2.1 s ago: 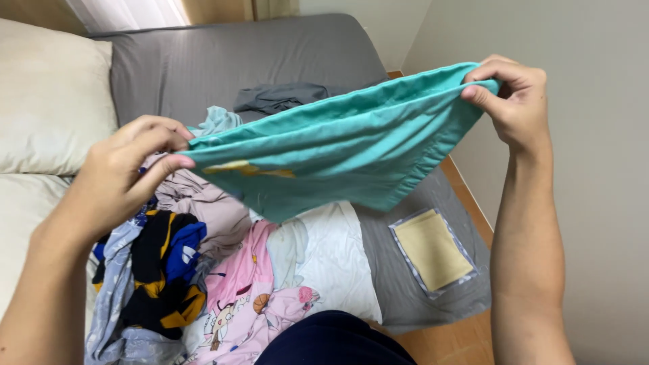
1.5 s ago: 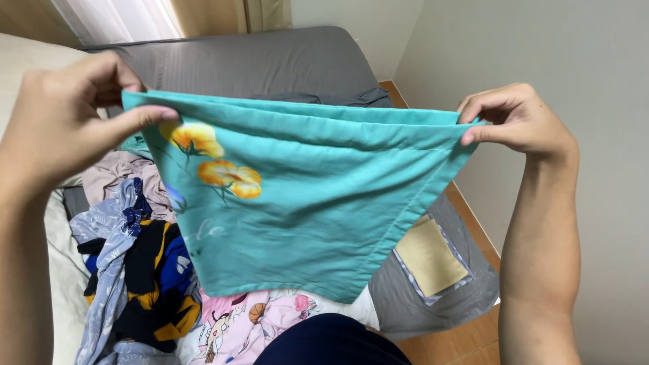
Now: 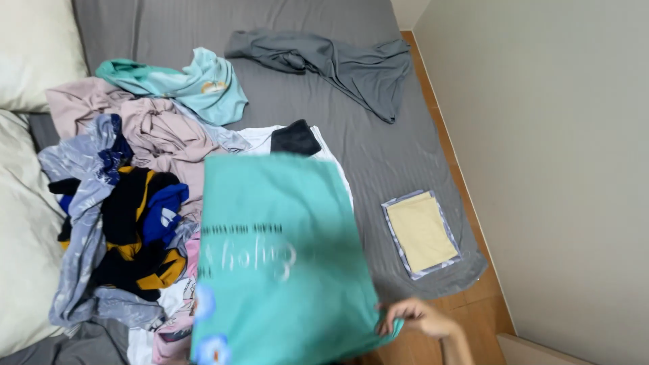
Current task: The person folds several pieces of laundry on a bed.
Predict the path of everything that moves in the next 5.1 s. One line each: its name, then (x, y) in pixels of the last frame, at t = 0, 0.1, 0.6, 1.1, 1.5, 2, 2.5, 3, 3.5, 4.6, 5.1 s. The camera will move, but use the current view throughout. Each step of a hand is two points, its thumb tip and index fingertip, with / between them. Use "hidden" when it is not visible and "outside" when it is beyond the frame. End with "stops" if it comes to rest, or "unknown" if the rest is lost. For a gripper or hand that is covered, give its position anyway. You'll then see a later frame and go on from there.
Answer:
teal floral pillowcase: (284, 264) (282, 287) (284, 230) (285, 225) (288, 225) (288, 226) (287, 221) (277, 224) (297, 222) (354, 203) (374, 158)
left hand: outside (194, 363)/(201, 360) (235, 212)/(231, 207) (236, 212)/(234, 208) (234, 211)/(232, 210) (241, 230)/(227, 234) (237, 243)/(233, 247) (231, 234)/(223, 239) (247, 224)/(256, 230) (327, 177)/(324, 177) (329, 160)/(332, 160)
right hand: (398, 330)/(391, 331) (386, 346)/(379, 343) (351, 213)/(349, 206) (343, 225)/(344, 222) (345, 204)/(347, 203) (308, 212)/(322, 197) (305, 248)/(312, 228) (244, 278)/(254, 242) (282, 268)/(292, 252) (368, 239)/(369, 235) (407, 198)/(411, 189)

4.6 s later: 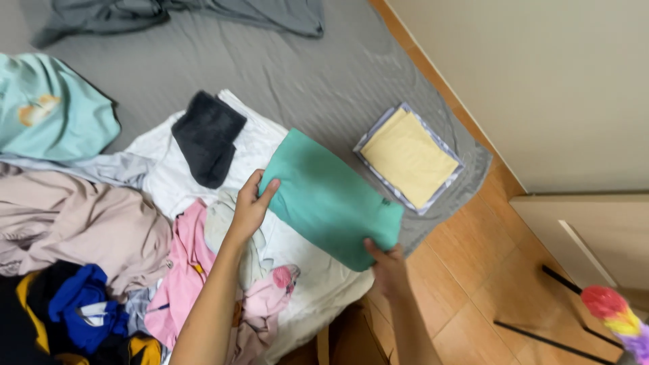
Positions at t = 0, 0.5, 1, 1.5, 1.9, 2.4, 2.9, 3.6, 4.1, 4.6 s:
teal floral pillowcase: (331, 199) (338, 146) (303, 230) (300, 232) (300, 234) (296, 232) (292, 241) (374, 235) (394, 174) (380, 162)
left hand: (280, 182)/(275, 179) (276, 184)/(278, 176) (267, 243)/(262, 242) (257, 228)/(256, 234) (258, 238)/(254, 242) (259, 234)/(253, 233) (262, 248)/(235, 245) (348, 220)/(346, 208) (372, 159)/(366, 138) (352, 145)/(343, 131)
right hand: (368, 239)/(366, 229) (403, 181)/(405, 166) (339, 249)/(338, 245) (344, 229)/(345, 230) (345, 237)/(350, 243) (311, 236)/(324, 209) (301, 277)/(306, 236) (418, 234)/(406, 223) (432, 198)/(430, 188) (425, 173)/(418, 180)

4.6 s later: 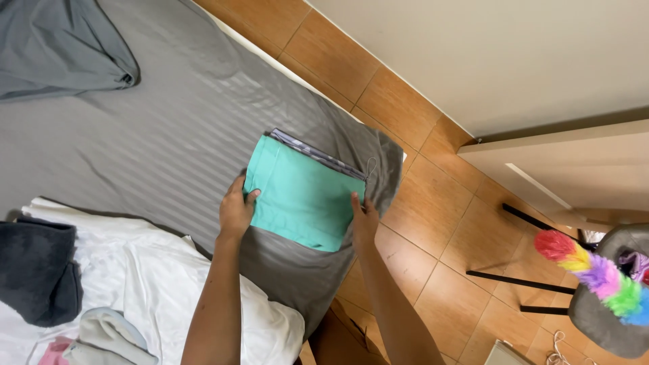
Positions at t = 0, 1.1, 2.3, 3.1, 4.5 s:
left hand: (260, 190)/(245, 175) (314, 191)/(302, 155) outside outside outside
right hand: (357, 193)/(354, 197) (311, 231)/(354, 188) (295, 268)/(300, 235) outside/(196, 334) outside

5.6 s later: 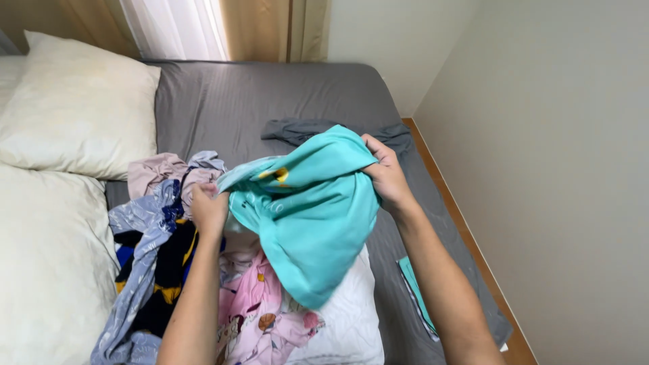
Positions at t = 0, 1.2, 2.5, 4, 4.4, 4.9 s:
teal floral pillowcase: (309, 208) (309, 268) (316, 275) (310, 291) (322, 255) (307, 270)
left hand: (225, 191)/(218, 186) (275, 253)/(280, 249) (297, 266)/(300, 250) (297, 240)/(325, 250) (264, 236)/(255, 232) (324, 174)/(323, 172)
right hand: (354, 160)/(350, 154) (363, 235)/(360, 228) (362, 233)/(365, 220) (345, 264)/(347, 222) (419, 165)/(408, 171) (328, 210)/(331, 194)

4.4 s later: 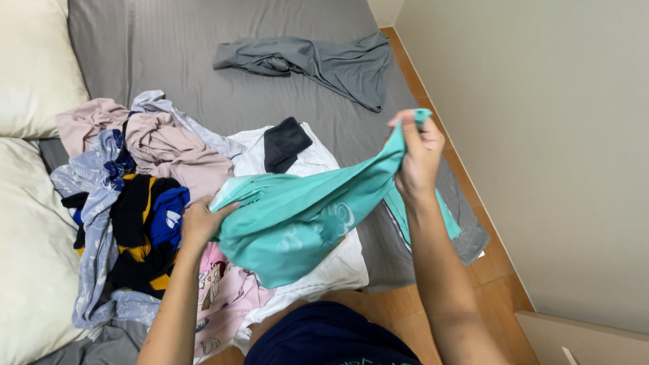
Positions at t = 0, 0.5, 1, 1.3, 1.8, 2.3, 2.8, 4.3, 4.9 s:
teal floral pillowcase: (304, 218) (289, 243) (288, 262) (292, 270) (287, 266) (286, 218) (225, 202) (288, 245) (286, 148)
left hand: (238, 205)/(229, 199) (296, 138)/(296, 135) (320, 179)/(314, 169) (305, 199)/(309, 166) (291, 207)/(285, 156) (108, 136)/(112, 130) outside (292, 188)/(284, 168) (97, 52)/(80, 45)
right hand: (411, 118)/(397, 126) (306, 178)/(308, 159) (305, 193)/(317, 178) (306, 192)/(306, 175) (301, 186)/(297, 177) (334, 163)/(334, 161) (329, 155)/(323, 144) (329, 156)/(322, 148) (489, 9)/outside

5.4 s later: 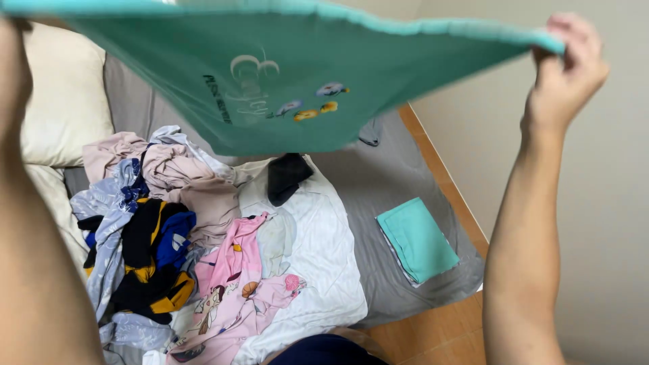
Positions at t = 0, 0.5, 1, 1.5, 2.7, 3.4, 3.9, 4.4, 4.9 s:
teal floral pillowcase: (279, 81) (292, 258) (289, 240) (287, 224) (304, 167) (309, 92) (309, 94) (313, 102) (328, 223)
left hand: (67, 97)/(69, 87) outside (171, 241)/(174, 243) (229, 273)/(218, 269) (163, 150)/(162, 146) (148, 21)/(139, 14) (146, 12)/(141, 11) (130, 42)/(128, 36) (295, 122)/(288, 113)
right hand: (549, 45)/(547, 38) (462, 296)/(460, 299) (429, 222)/(417, 215) (354, 267)/(357, 258) (428, 140)/(425, 138) (495, 43)/(490, 47) (518, 46)/(511, 48) (544, 61)/(531, 63) (444, 137)/(412, 116)

